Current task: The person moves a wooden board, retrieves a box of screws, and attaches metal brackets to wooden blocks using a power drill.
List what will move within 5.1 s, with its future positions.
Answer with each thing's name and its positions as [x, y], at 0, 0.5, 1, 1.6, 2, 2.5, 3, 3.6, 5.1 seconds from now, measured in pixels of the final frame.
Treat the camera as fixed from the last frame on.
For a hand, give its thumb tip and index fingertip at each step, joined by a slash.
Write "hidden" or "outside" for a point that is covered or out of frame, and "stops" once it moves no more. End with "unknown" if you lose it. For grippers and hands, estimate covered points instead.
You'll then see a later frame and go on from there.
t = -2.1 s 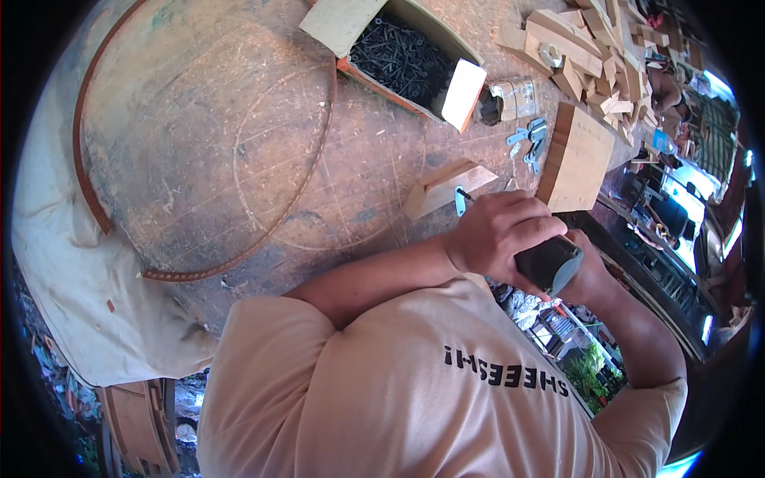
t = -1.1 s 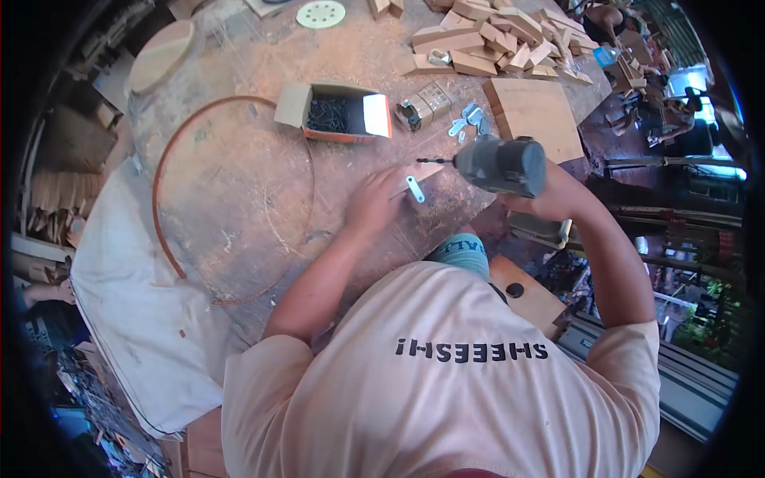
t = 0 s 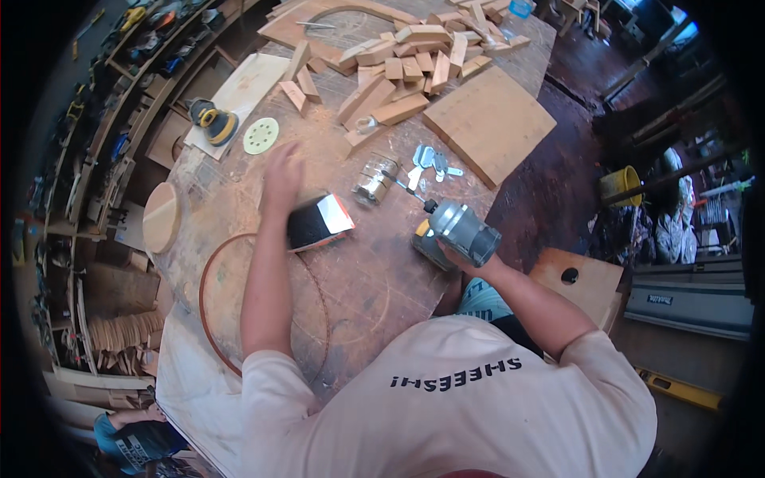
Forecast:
grey cordless drill: [458, 233] [463, 238] [458, 232] [468, 207] [459, 217] [458, 209] [464, 208] stops
angled wooden block: [362, 139] [362, 139] [362, 139] [354, 137] [347, 136] [321, 283] [371, 311] [375, 285] [359, 299]
small metal bracket: hidden hidden hidden hidden hidden hidden [341, 330] hidden [388, 309]
left hand: [303, 161]/[300, 144] [416, 179]/[412, 172] [388, 173]/[389, 169] [341, 143]/[340, 130] [326, 142]/[314, 147] [323, 294]/[308, 305] [350, 315]/[334, 311] [373, 302]/[355, 285] [382, 302]/[380, 278]
right hand: [441, 247]/[440, 233] [443, 249]/[439, 239] [442, 240]/[443, 229] [448, 219]/[450, 208] [428, 234]/[426, 207] [439, 238]/[427, 213] [445, 223]/[443, 215] [452, 209]/[452, 200] [382, 300]/[378, 293]

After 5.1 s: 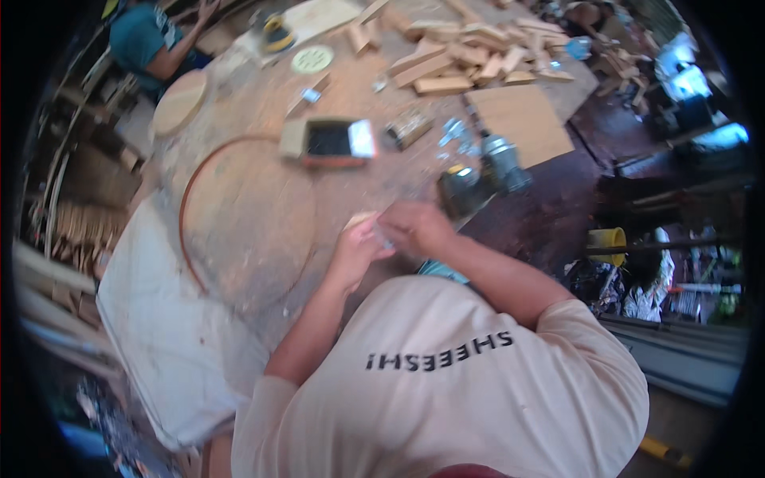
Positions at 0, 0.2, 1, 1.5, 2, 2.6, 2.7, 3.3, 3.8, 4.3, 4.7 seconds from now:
small metal bracket: [385, 243] [377, 240] [371, 246] [367, 245] [370, 247] [377, 256] [380, 255] [376, 249] [370, 250] [371, 251] [360, 253]
left hand: [380, 234]/[385, 213] [375, 237]/[382, 214] [371, 239]/[382, 222] [367, 239]/[376, 219] [370, 241]/[379, 225] [378, 248]/[387, 237] [379, 249]/[389, 237] [377, 241]/[386, 231] [367, 241]/[378, 229] [369, 243]/[379, 233] [357, 245]/[367, 235]
right hand: [385, 229]/[383, 220] [380, 229]/[377, 221] [380, 238]/[380, 233] [372, 237]/[371, 232] [374, 238]/[379, 235] [379, 245]/[383, 243] [380, 245]/[383, 242] [377, 240]/[378, 236] [373, 242]/[368, 233] [374, 241]/[376, 237] [364, 242]/[362, 235]

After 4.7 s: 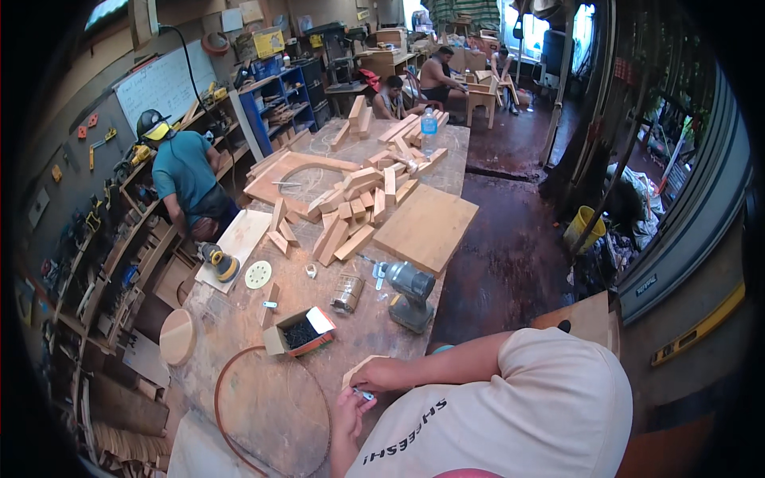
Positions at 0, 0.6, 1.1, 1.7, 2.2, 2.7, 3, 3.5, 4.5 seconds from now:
small metal bracket: [365, 396] [369, 396] [370, 394] [369, 396] [361, 390] [353, 384] [346, 382] [299, 404] [322, 388]
left hand: [359, 391]/[364, 381] [362, 393]/[366, 381] [363, 390]/[368, 380] [363, 389]/[366, 379] [357, 383]/[358, 373] [349, 383]/[350, 375] [341, 383]/[341, 375] [291, 401]/[289, 393] [323, 387]/[327, 381]
right hand: [361, 387]/[358, 383] [371, 388]/[367, 382] [368, 386]/[366, 379] [369, 389]/[365, 382] [373, 390]/[368, 381] [376, 390]/[374, 385] [374, 391]/[374, 387] [347, 388]/[351, 386] [333, 344]/[331, 344]

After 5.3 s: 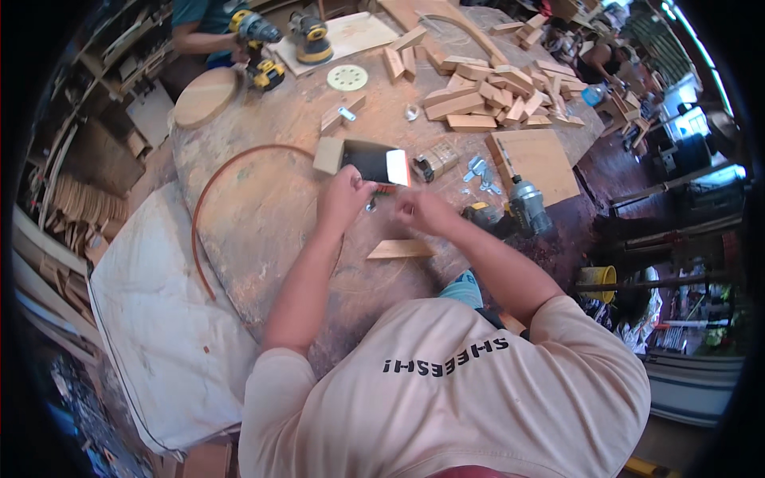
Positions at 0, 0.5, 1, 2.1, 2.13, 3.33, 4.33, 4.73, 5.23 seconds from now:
grey cordless drill: [524, 209] [524, 209] [517, 219] [502, 225] [502, 224] [503, 225] [501, 225] [502, 222] [497, 255]
small metal bracket: [357, 183] hidden hidden hidden hidden hidden [422, 152] [396, 165] [398, 175]
black screw: hidden hidden hidden [430, 148] [431, 149] [430, 149] [435, 158] [434, 150] [410, 175]
left hand: [366, 185]/[357, 182] [360, 164]/[353, 162] [353, 158]/[347, 158] [429, 138]/[423, 143] [430, 138]/[424, 143] [430, 139]/[427, 146] [437, 147]/[438, 152] [403, 167]/[407, 157] [404, 178]/[408, 164]
right hand: [400, 215]/[400, 210] [451, 272]/[451, 266] [482, 216]/[494, 198] [469, 233]/[474, 221] [469, 233]/[474, 221] [467, 231]/[470, 218] [467, 231]/[472, 215] [471, 232]/[471, 219] [465, 264]/[465, 246]

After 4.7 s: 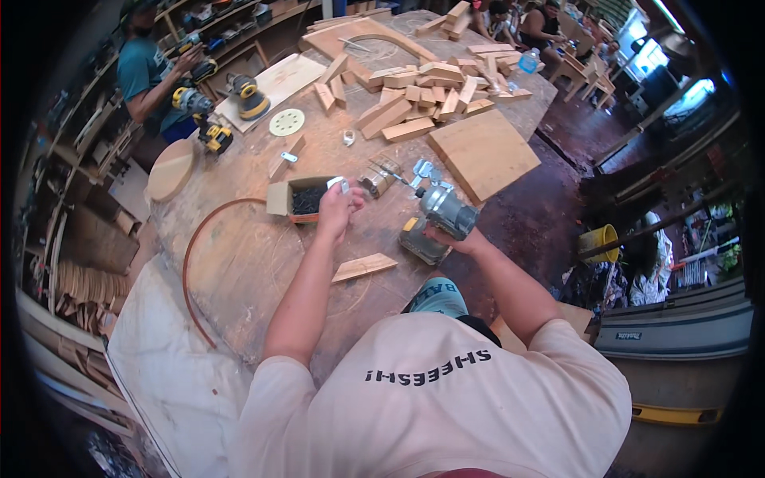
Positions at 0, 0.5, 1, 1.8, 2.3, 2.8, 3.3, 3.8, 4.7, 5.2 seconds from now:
grey cordless drill: [443, 215] [437, 245] [427, 254] [418, 264] [415, 279] [412, 288] [433, 298] [426, 298] [417, 285] [413, 271]
small metal bracket: [344, 188] [343, 197] [350, 208] [357, 248] [364, 272] [367, 277] [377, 276] [370, 277] stops
black screw: [375, 164] [352, 194] hidden hidden hidden hidden hidden [372, 278] [369, 273] [366, 270]
left hand: [351, 188]/[354, 177] [348, 198]/[351, 184] [354, 213]/[355, 193] [359, 251]/[363, 235] [365, 276]/[366, 260] [368, 281]/[369, 265] [374, 284]/[375, 268] [369, 282]/[362, 265] [369, 279]/[351, 255] [368, 276]/[345, 253]
right hand: [430, 232]/[428, 220] [425, 265]/[421, 247] [422, 273]/[421, 256] [430, 289]/[426, 273] [429, 299]/[426, 283] [429, 304]/[426, 287] [438, 311]/[433, 288] [428, 309]/[421, 283] [424, 298]/[415, 274] [422, 288]/[424, 275]

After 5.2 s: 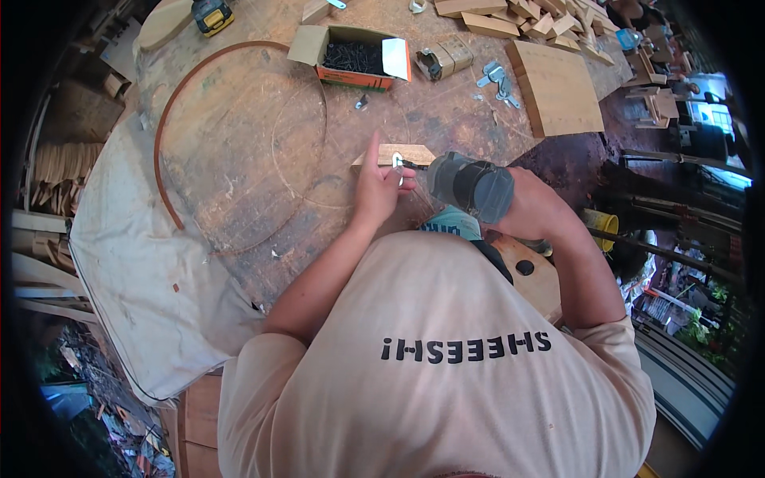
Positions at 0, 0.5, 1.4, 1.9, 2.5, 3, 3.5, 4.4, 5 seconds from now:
grey cordless drill: [471, 186] [473, 179] [478, 184] [474, 185] [475, 183] [473, 179] [467, 196] [476, 159] [461, 142]
left hand: [397, 169]/[374, 134] [395, 168]/[393, 138] [396, 164]/[404, 153] [398, 159]/[396, 134] [397, 163]/[395, 133] [398, 157]/[403, 146] [398, 156]/[405, 147] [401, 154]/[402, 136] [399, 157]/[405, 142]
right hand: [479, 212]/[481, 195] [483, 205]/[483, 189] [489, 209]/[485, 191] [482, 209]/[483, 192] [483, 207]/[481, 188] [482, 205]/[478, 184] [473, 218]/[469, 189] [481, 189]/[472, 162] [480, 173]/[465, 147]

